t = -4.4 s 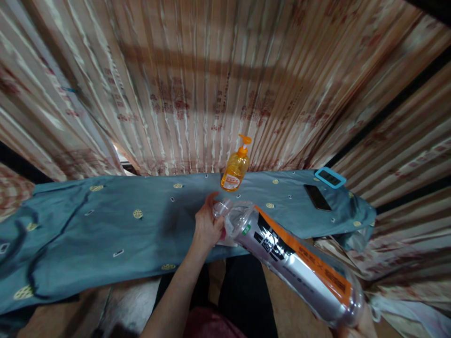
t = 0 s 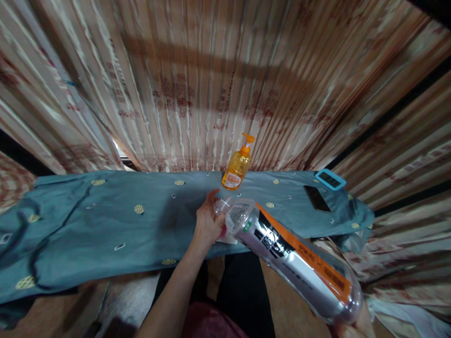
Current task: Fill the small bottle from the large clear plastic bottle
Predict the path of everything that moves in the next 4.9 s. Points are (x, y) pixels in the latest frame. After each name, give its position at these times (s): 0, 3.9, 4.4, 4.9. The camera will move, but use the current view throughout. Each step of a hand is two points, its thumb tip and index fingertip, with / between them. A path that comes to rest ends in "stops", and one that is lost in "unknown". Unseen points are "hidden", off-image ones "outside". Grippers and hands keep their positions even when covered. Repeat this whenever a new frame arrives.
left hand: (224, 209)/(221, 192) (225, 208)/(224, 196) stops

